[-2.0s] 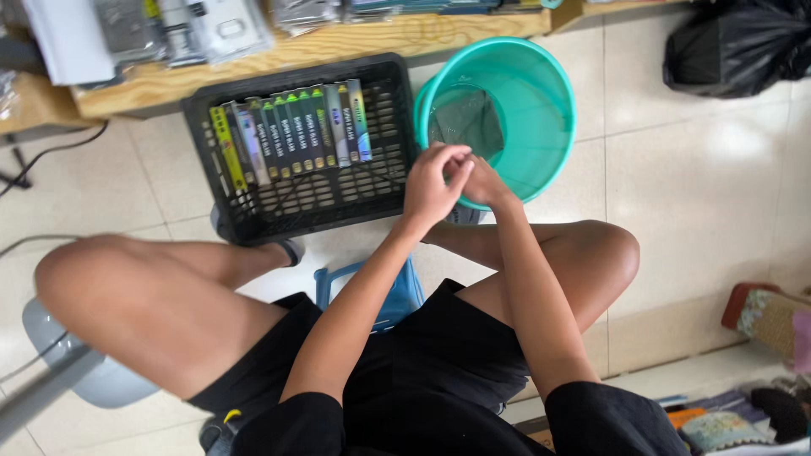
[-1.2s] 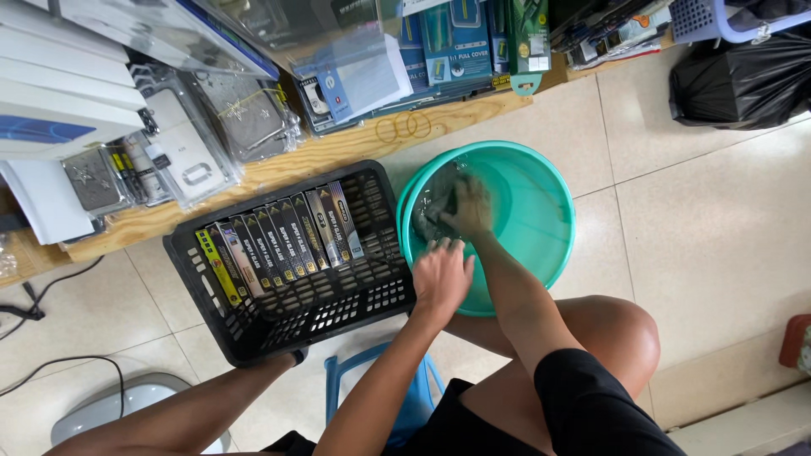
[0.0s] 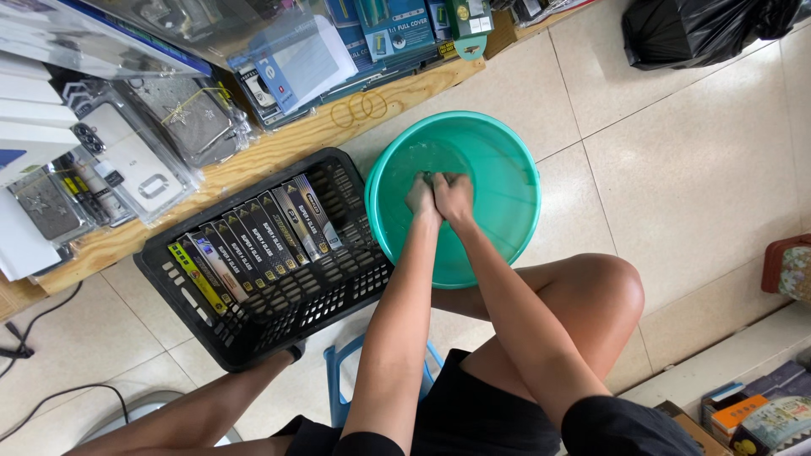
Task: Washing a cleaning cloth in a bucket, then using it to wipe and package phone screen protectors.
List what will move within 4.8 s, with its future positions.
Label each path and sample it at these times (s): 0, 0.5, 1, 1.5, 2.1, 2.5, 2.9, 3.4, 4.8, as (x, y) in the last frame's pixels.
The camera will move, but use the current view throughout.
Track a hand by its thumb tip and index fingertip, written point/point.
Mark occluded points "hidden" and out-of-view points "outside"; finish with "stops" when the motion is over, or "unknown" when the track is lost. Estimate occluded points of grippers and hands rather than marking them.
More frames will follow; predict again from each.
grey cleaning cloth: (431, 185) (440, 183) (426, 175) (432, 183) (457, 204) (449, 197) (427, 183) (437, 188) (438, 210)
left hand: (438, 172)/(452, 178) (430, 161)/(435, 174) (414, 183)/(401, 191) (423, 165)/(437, 174) (429, 163)/(450, 170) (425, 169)/(441, 177) (428, 180)/(415, 194) (440, 201)/(421, 177) (449, 186)/(423, 164)
right hand: (436, 173)/(435, 190) (447, 152)/(450, 169) (423, 173)/(427, 148) (426, 180)/(427, 196) (446, 161)/(446, 174) (437, 161)/(438, 180) (430, 172)/(440, 158) (443, 178)/(453, 182) (436, 211)/(441, 184)

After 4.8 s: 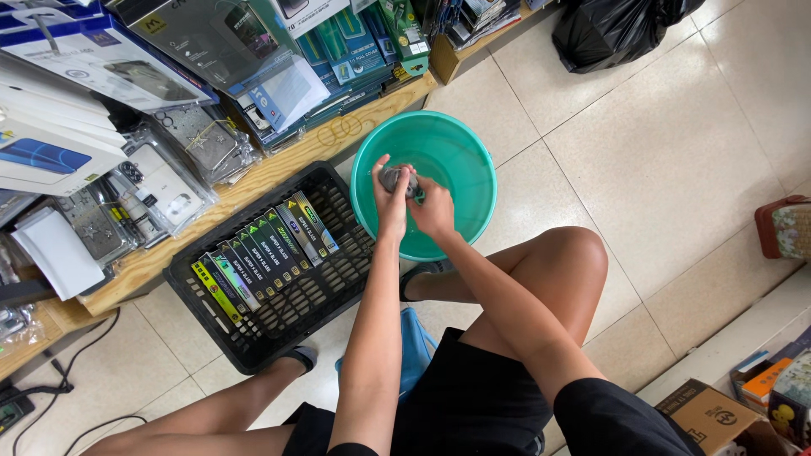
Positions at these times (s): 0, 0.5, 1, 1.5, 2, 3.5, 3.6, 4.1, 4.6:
grey cleaning cloth: (398, 181) (414, 187) (415, 202) (409, 195) (414, 200) (413, 188) (415, 190) (414, 197) (425, 233)
left hand: (408, 167)/(387, 155) (398, 157)/(405, 169) (412, 145)/(440, 162) (400, 160)/(411, 162) (404, 165)/(405, 157) (414, 200)/(416, 205) (418, 205)/(416, 206) (430, 207)/(421, 214) (421, 261)/(419, 243)
right hand: (408, 199)/(410, 176) (420, 195)/(426, 176) (412, 202)/(403, 201) (410, 213)/(420, 212) (413, 217)/(425, 210) (417, 179)/(421, 184) (415, 179)/(420, 182) (407, 176)/(413, 180) (419, 249)/(436, 236)

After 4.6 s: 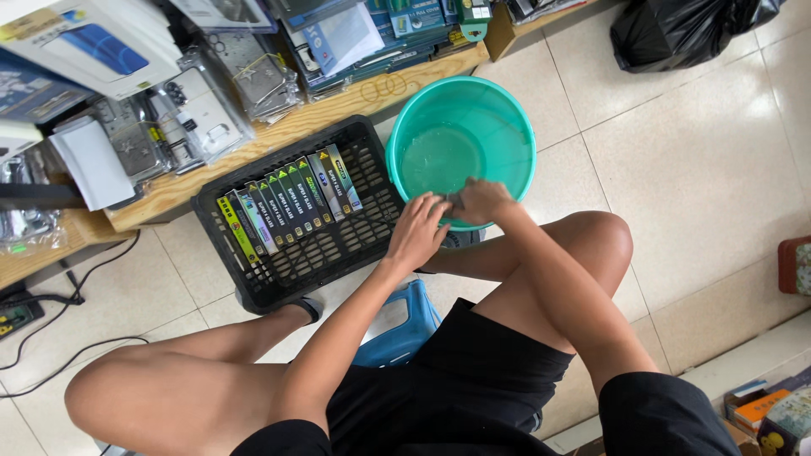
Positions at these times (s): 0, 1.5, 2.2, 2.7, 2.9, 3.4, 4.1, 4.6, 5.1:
grey cleaning cloth: (454, 203) (238, 251) (222, 282) (184, 254) (166, 239) (184, 239) (246, 227) (226, 251) (264, 199)
left hand: (450, 226)/(449, 209) (244, 260)/(226, 217) (212, 285)/(214, 249) (204, 253)/(186, 225) (180, 235)/(164, 216) (189, 232)/(180, 219) (174, 218)/(162, 215) (151, 220)/(138, 210) (257, 233)/(250, 208)
right hand: (446, 217)/(464, 208) (234, 250)/(207, 229) (207, 251)/(209, 262) (219, 266)/(218, 243) (201, 243)/(196, 238) (199, 215)/(187, 212) (288, 171)/(291, 187) (251, 272)/(255, 265) (282, 172)/(293, 161)

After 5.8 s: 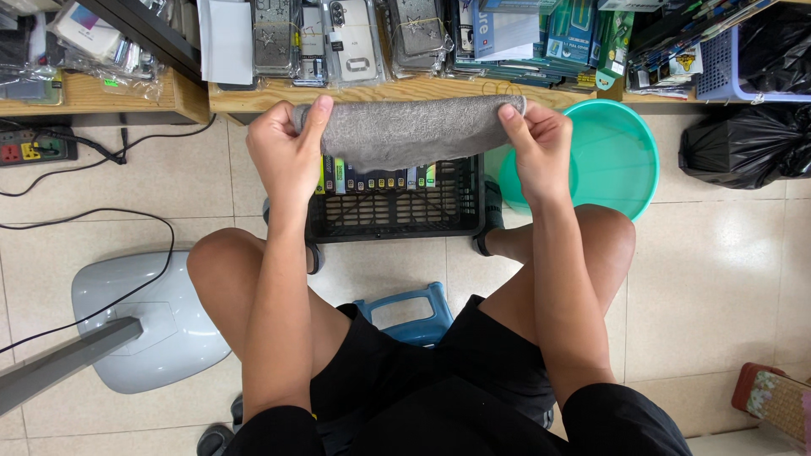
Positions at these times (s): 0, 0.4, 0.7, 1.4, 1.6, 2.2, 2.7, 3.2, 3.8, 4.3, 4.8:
grey cleaning cloth: (408, 130) (427, 109) (420, 120) (416, 111) (412, 111) (435, 121) (415, 121) (415, 127) (422, 114) (428, 119) (434, 125)
left hand: (320, 99)/(307, 142) (331, 106)/(338, 103) (310, 94)/(318, 119) (295, 91)/(304, 85) (282, 95)/(293, 104) (330, 107)/(317, 74) (306, 110)/(315, 106) (306, 117)/(310, 122) (315, 112)/(312, 100) (311, 108)/(299, 102) (300, 98)/(279, 79)
right hand: (510, 114)/(505, 121) (533, 101)/(529, 107) (528, 100)/(533, 107) (536, 103)/(535, 91) (541, 107)/(539, 108) (582, 104)/(570, 106) (545, 94)/(537, 124) (538, 95)/(541, 133) (549, 101)/(547, 109) (582, 102)/(578, 106) (594, 108)/(588, 104)

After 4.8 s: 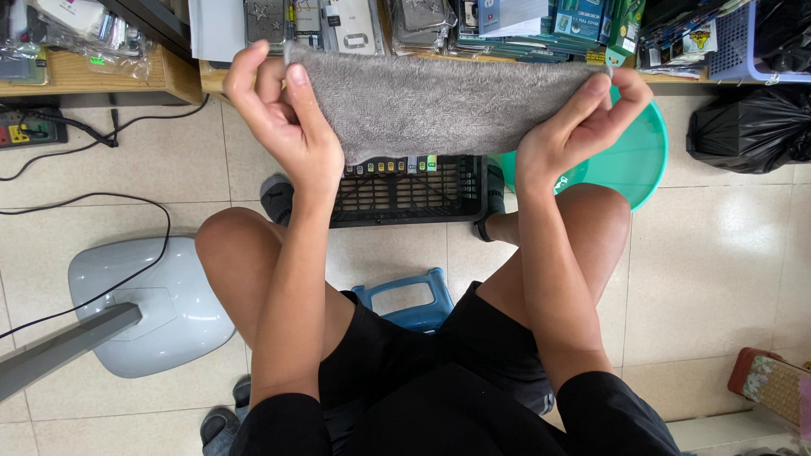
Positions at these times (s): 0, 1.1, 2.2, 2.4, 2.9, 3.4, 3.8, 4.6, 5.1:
grey cleaning cloth: (437, 104) (434, 97) (405, 120) (409, 125) (420, 121) (418, 142) (373, 136) (473, 75) (503, 109)
left hand: (293, 74)/(269, 53) (427, 115)/(431, 95) (370, 99)/(371, 84) (368, 103)/(371, 90) (366, 89)/(334, 60) (422, 134)/(403, 133) (390, 115)/(373, 115) (512, 195)/(521, 145) (511, 183)/(525, 121)
right hand: (609, 86)/(602, 81) (447, 111)/(449, 110) (467, 114)/(484, 95) (437, 146)/(441, 83) (433, 124)/(462, 137) (431, 150)/(430, 125) (437, 131)/(432, 124) (558, 94)/(486, 85) (561, 88)/(502, 82)

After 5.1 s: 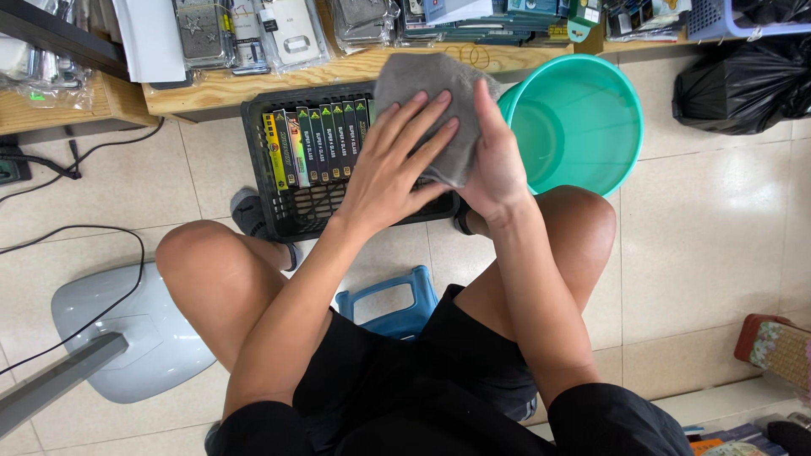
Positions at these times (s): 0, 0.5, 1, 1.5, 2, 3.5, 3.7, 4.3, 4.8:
grey cleaning cloth: (431, 111) (376, 98) (380, 97) (385, 81) (399, 74) (407, 77) (410, 75) (585, 59) (564, 55)
holographic screen protector box: (393, 143) (393, 143) (393, 143) (393, 143) (393, 143) (393, 143) (393, 143) (393, 143) (409, 124)
left hand: (458, 186)/(457, 121) (355, 109)/(359, 141) (412, 164)/(402, 110) (389, 148)/(389, 146) (408, 172)/(411, 142) (423, 160)/(421, 144) (421, 157)/(411, 131) (422, 154)/(403, 143) (410, 160)/(415, 132)
right hand: (481, 86)/(424, 83) (456, 94)/(433, 83) (451, 114)/(397, 105) (467, 94)/(377, 74) (456, 82)/(402, 63) (477, 88)/(413, 69) (432, 89)/(417, 83) (639, 68)/(608, 31) (618, 66)/(591, 39)

